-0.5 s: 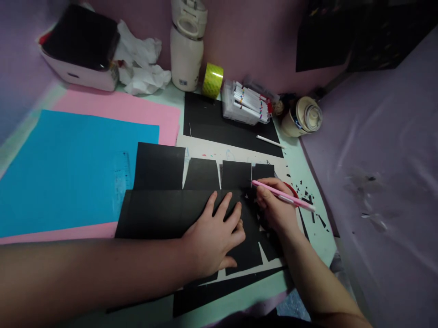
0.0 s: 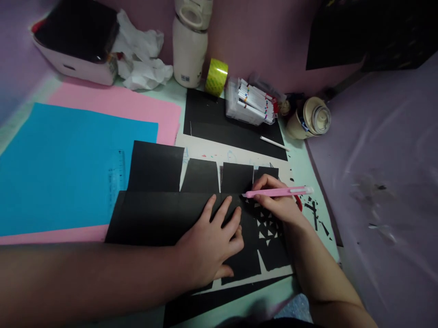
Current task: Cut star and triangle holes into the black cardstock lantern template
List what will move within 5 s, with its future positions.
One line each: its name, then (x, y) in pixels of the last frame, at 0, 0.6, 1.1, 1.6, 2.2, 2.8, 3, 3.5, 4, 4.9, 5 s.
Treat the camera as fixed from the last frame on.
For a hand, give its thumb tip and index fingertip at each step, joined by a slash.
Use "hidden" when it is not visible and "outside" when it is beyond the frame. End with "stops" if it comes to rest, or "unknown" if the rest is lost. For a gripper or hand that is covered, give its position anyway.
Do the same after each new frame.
pink pen-style craft knife: (277, 192) (273, 194) (271, 190) (271, 189) (281, 197) (280, 200) (278, 201) (276, 201) (275, 206) (272, 219) (272, 219)
right hand: (253, 195)/(256, 194) (251, 201)/(253, 199) (249, 196)/(250, 195) (250, 196)/(251, 195) (255, 193)/(257, 198) (252, 194)/(254, 196) (251, 195)/(250, 196) (250, 195)/(249, 195) (249, 199)/(249, 199) (247, 205)/(248, 207) (247, 205)/(249, 208)

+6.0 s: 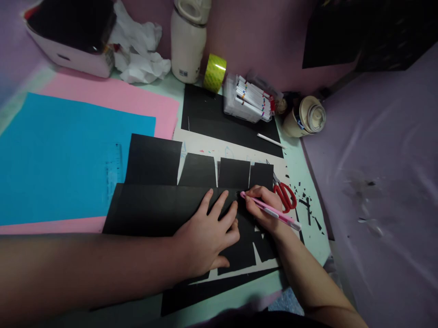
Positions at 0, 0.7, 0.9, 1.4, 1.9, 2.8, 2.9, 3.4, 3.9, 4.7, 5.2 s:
pink pen-style craft knife: (270, 210) (267, 212) (269, 214) (268, 214) (267, 213) (267, 213) (269, 215) (275, 201) (270, 196) (272, 193) (270, 189)
right hand: (246, 198)/(248, 202) (244, 198)/(247, 204) (244, 199)/(248, 206) (244, 200)/(248, 206) (244, 200)/(248, 205) (244, 200)/(247, 205) (244, 200)/(248, 205) (251, 194)/(251, 187) (250, 195)/(249, 192) (254, 191)/(256, 193) (249, 191)/(252, 191)

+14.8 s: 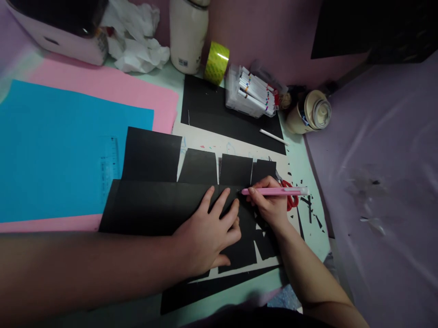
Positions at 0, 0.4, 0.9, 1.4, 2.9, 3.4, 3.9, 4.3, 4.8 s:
right hand: (248, 187)/(255, 193) (248, 187)/(255, 193) (248, 186)/(256, 193) (247, 186)/(254, 193) (249, 186)/(256, 190) (261, 187)/(261, 187) (262, 191)/(257, 189) (260, 191)/(253, 193) (257, 192)/(250, 193)

